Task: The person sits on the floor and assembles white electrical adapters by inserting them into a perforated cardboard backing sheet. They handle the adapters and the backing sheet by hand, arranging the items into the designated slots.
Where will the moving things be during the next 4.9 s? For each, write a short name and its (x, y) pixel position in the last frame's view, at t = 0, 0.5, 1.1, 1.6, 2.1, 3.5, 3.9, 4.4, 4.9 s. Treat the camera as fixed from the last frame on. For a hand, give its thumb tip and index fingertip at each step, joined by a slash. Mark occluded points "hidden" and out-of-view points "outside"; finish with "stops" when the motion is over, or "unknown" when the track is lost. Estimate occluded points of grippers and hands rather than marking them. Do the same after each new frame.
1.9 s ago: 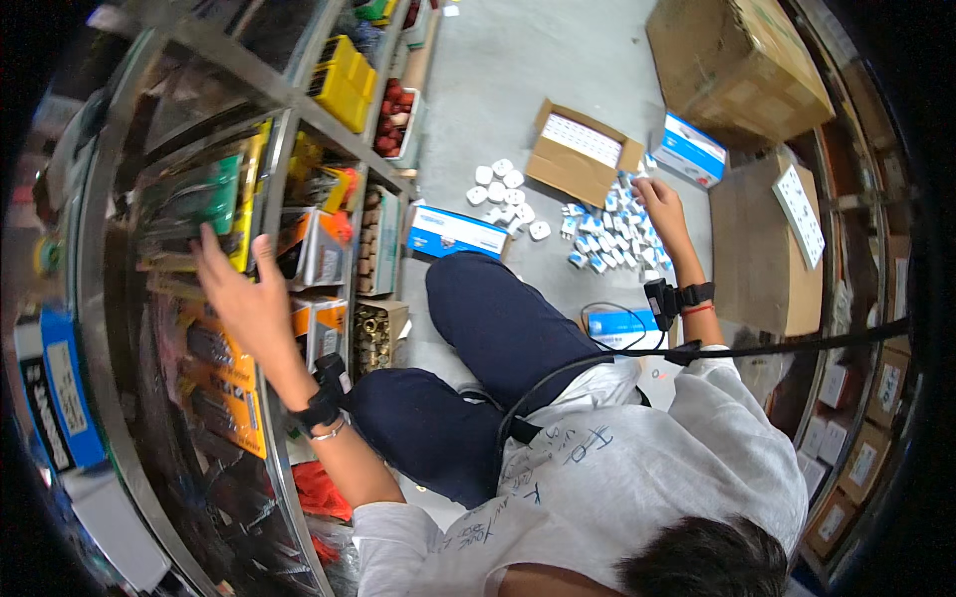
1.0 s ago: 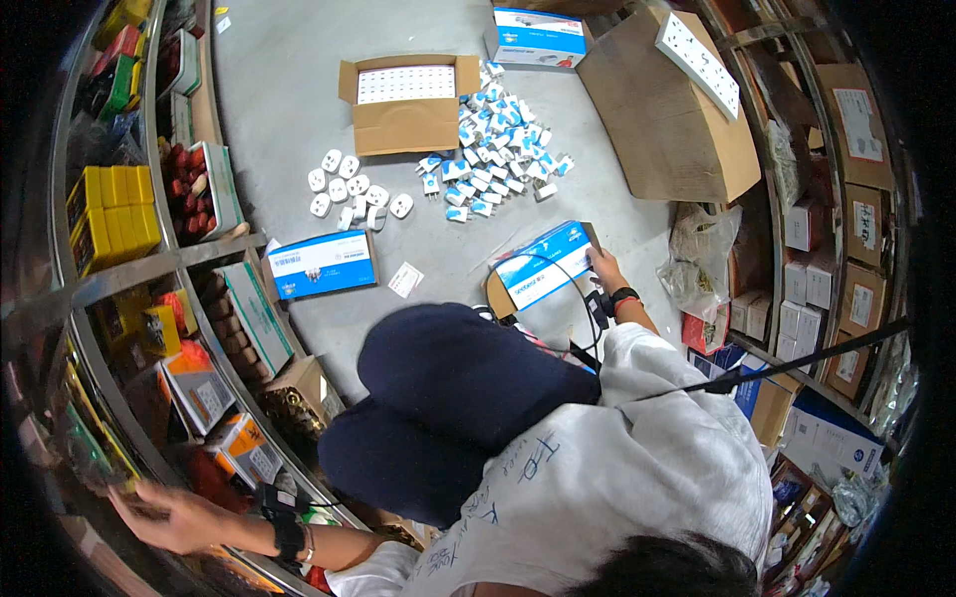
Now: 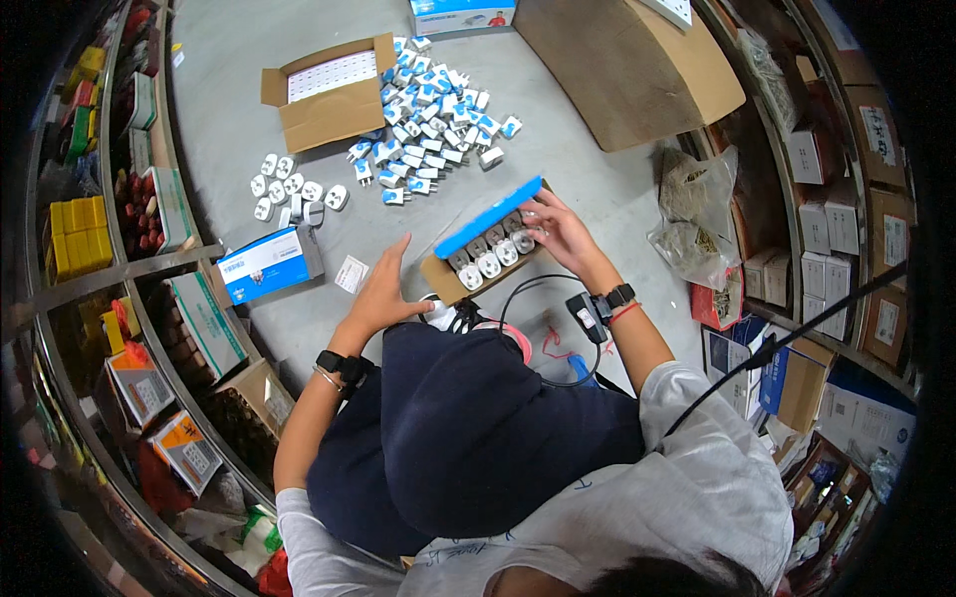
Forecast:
blue and white box full of adapters: (490, 245) (491, 239) (486, 243) (486, 238) (493, 237) (344, 158) (136, 270) hidden hidden
left hand: (428, 300)/(406, 238) (454, 245)/(444, 232) (427, 245)/(418, 248) (451, 248)/(426, 201) (458, 261)/(431, 207) (351, 230)/(319, 175) (214, 290)/(192, 215) outside/(222, 556) unknown
right hand: (536, 211)/(528, 187) (496, 253)/(481, 224) (508, 267)/(510, 266) (512, 266)/(516, 252) (520, 266)/(527, 247) (418, 147)/(413, 112) (278, 122)/(263, 93) (255, 504)/(173, 352) unknown

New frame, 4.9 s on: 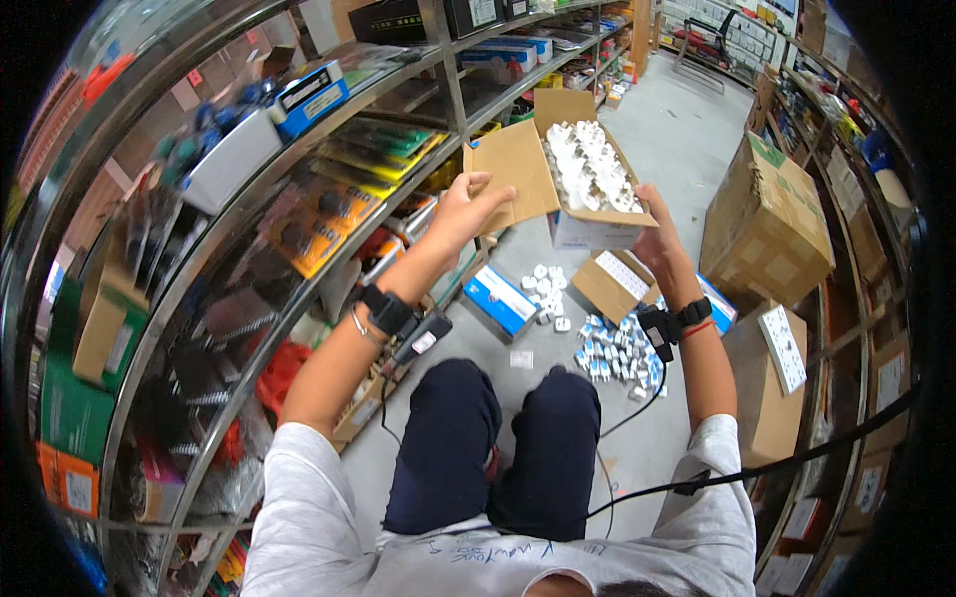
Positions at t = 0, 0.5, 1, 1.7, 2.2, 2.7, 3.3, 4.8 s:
blue and white box full of adapters: (587, 172) (541, 112) (508, 87) (476, 96) (467, 93) stops
left hand: (512, 189)/(486, 179) (529, 95)/(502, 70) (517, 85)/(492, 55) (479, 100)/(443, 79) (487, 105)/(437, 87) (486, 102)/(440, 87) (484, 114)/(435, 87) (464, 104)/(421, 97)
right hand: (640, 183)/(609, 185) (589, 118)/(572, 124) (549, 89)/(533, 97) (518, 84)/(501, 96) (514, 108)/(509, 110) (507, 113)/(504, 100) (516, 100)/(511, 85) (475, 116)/(475, 92)

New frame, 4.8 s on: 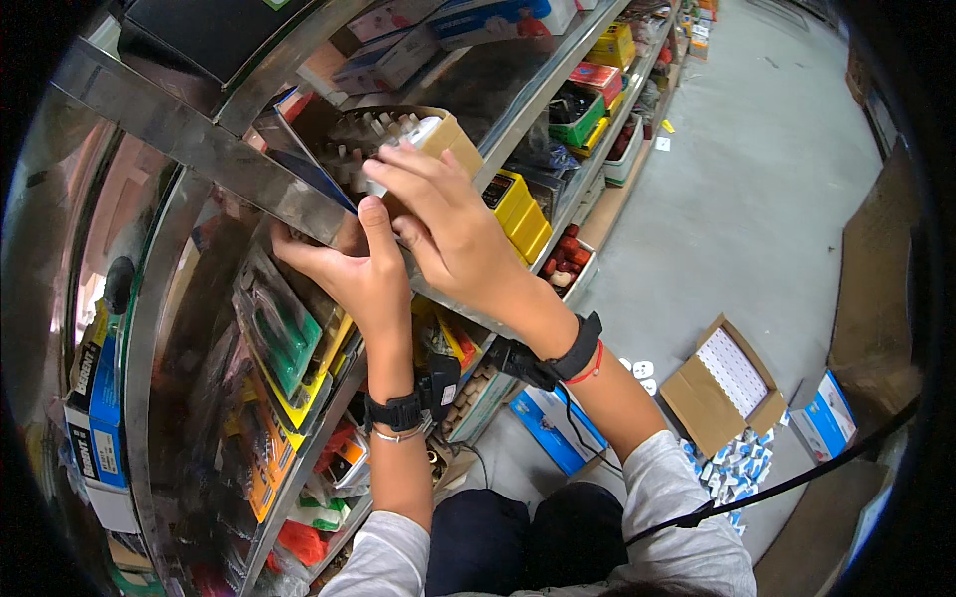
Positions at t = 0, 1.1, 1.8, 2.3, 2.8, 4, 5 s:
blue and white box full of adapters: (381, 149) (361, 219) hidden hidden hidden hidden hidden
blue and white box with empty perforated insert: (557, 425) (557, 425) (557, 425) (557, 425) (559, 420) (574, 461) (572, 475)
left hand: (373, 196)/(290, 205) (461, 517)/(442, 486) (515, 496)/(515, 469) (596, 444)/(603, 397) (578, 449)/(582, 439) (593, 470)/(545, 437) (541, 468)/(534, 442)
right hand: (407, 219)/(377, 169) outside outside (728, 596)/(729, 596) (716, 470)/(716, 465) (591, 497)/(602, 473) (538, 532)/(540, 497)

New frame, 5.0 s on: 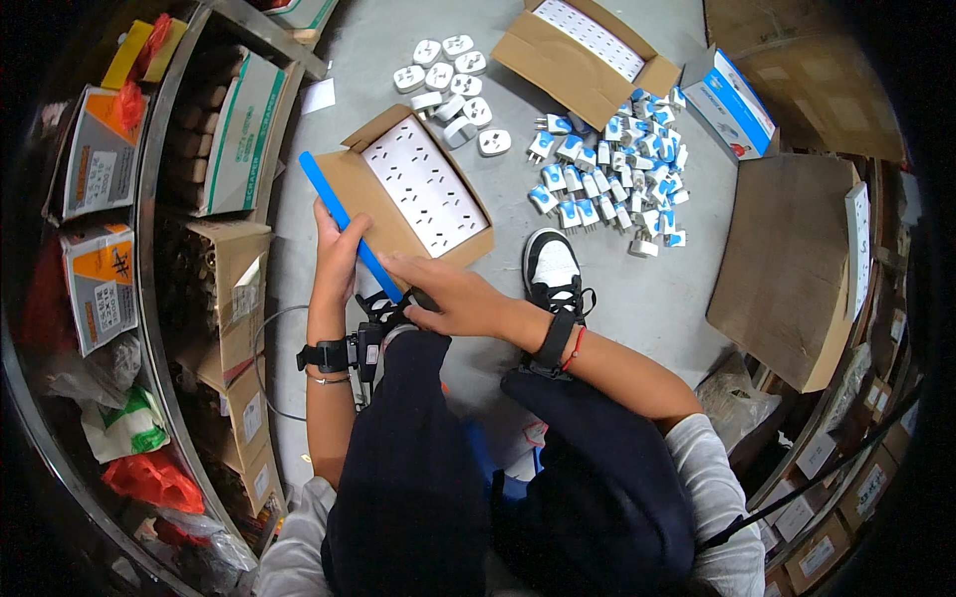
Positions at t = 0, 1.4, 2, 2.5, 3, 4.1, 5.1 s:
blue and white box with empty perforated insert: (414, 194) (446, 210) (448, 213) (446, 213) (447, 216) (443, 216) (424, 219)
left hand: (366, 214)/(342, 188) (397, 130)/(410, 102) (430, 247)/(419, 192) (433, 248)/(420, 191) (435, 250)/(424, 194) (437, 258)/(423, 197) (363, 215)/(369, 167)
right hand: (413, 313)/(383, 252) (494, 255)/(489, 238) (498, 262)/(486, 240) (487, 264)/(482, 239) (484, 264)/(475, 229) (475, 249)/(470, 193) (457, 240)/(434, 219)

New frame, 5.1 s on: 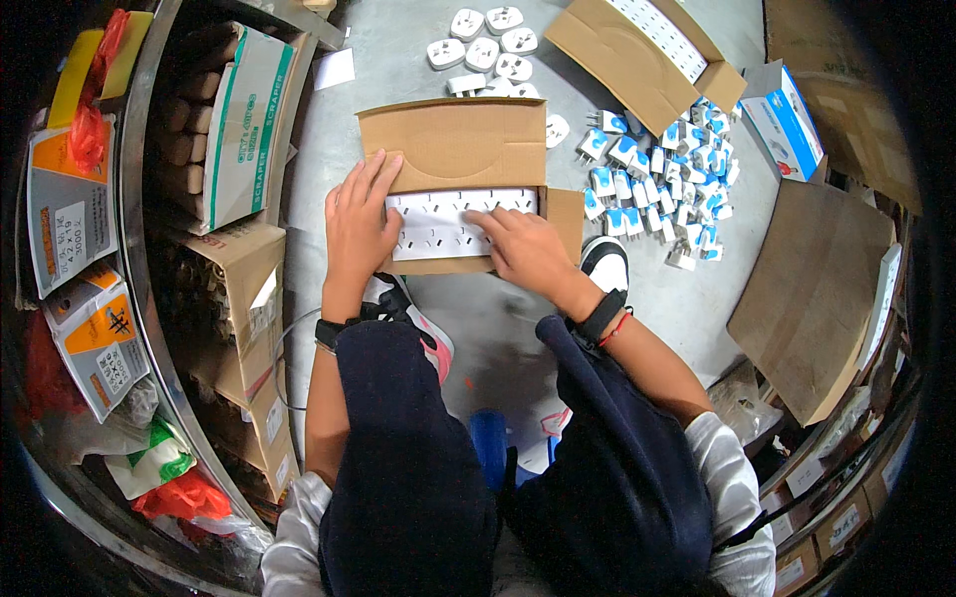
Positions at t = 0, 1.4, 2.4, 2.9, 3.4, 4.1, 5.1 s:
blue and white box with empty perforated insert: (460, 221) (467, 230) (470, 230) (470, 240) (470, 253) stops
left hand: (390, 210)/(398, 158) (391, 231)/(406, 179) (390, 233)/(406, 181) (388, 246)/(403, 193) (397, 254)/(417, 219) (405, 263)/(414, 231) (406, 258)/(414, 230)
right hand: (495, 243)/(471, 220) (512, 244)/(500, 215) (528, 268)/(530, 249) (572, 150)/(559, 111) (550, 148)/(513, 116) (531, 85)/(510, 63) (530, 49)/(508, 11)

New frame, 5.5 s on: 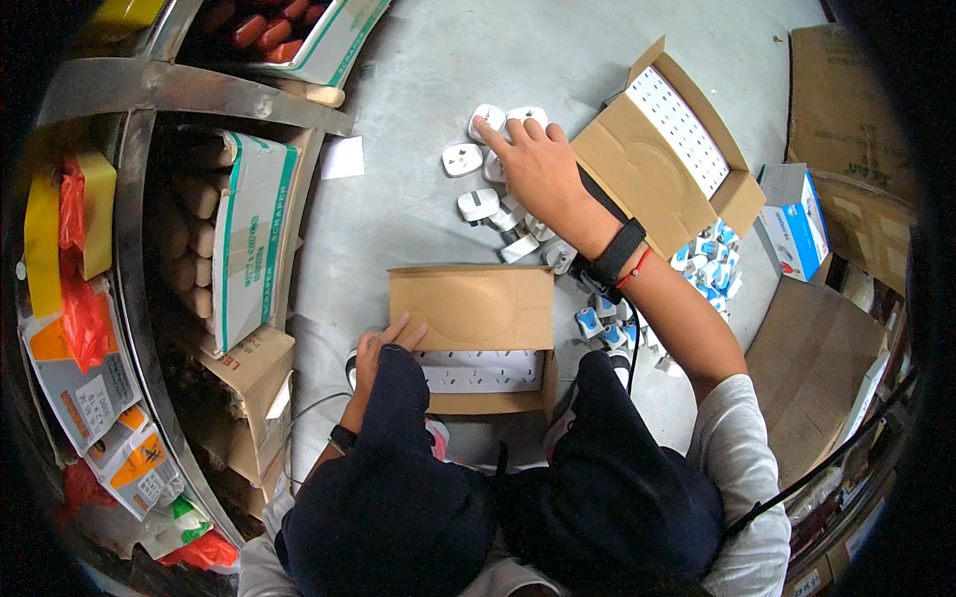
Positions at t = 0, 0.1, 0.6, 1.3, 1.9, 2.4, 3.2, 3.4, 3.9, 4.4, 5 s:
blue and white box with empty perforated insert: (474, 361) (475, 361) (476, 361) (478, 362) (478, 363) (470, 353) (480, 294) (482, 286) (482, 291) (483, 294) (484, 298)
white plug adapter: (518, 248) (518, 248) (518, 248) (518, 248) (518, 248) (507, 253) (484, 263) (454, 324) (459, 323) (462, 324) (450, 333)
left hand: (410, 353)/(417, 327) (410, 352)/(417, 325) (410, 353)/(419, 327) (413, 355)/(421, 326) (411, 354)/(421, 325) (398, 349)/(410, 315) (405, 300)/(407, 260) (402, 301)/(401, 265) (400, 324)/(406, 296) (406, 331)/(414, 309) (408, 327)/(412, 310)
right hand: (512, 156)/(480, 121) (510, 156)/(480, 122) (500, 184)/(463, 139) (549, 468)/(561, 562) (540, 457)/(585, 518) (494, 224)/(496, 205) (495, 275)/(491, 266) (453, 331)/(463, 322) (454, 346)/(455, 303) (465, 344)/(459, 306) (470, 349)/(434, 341)

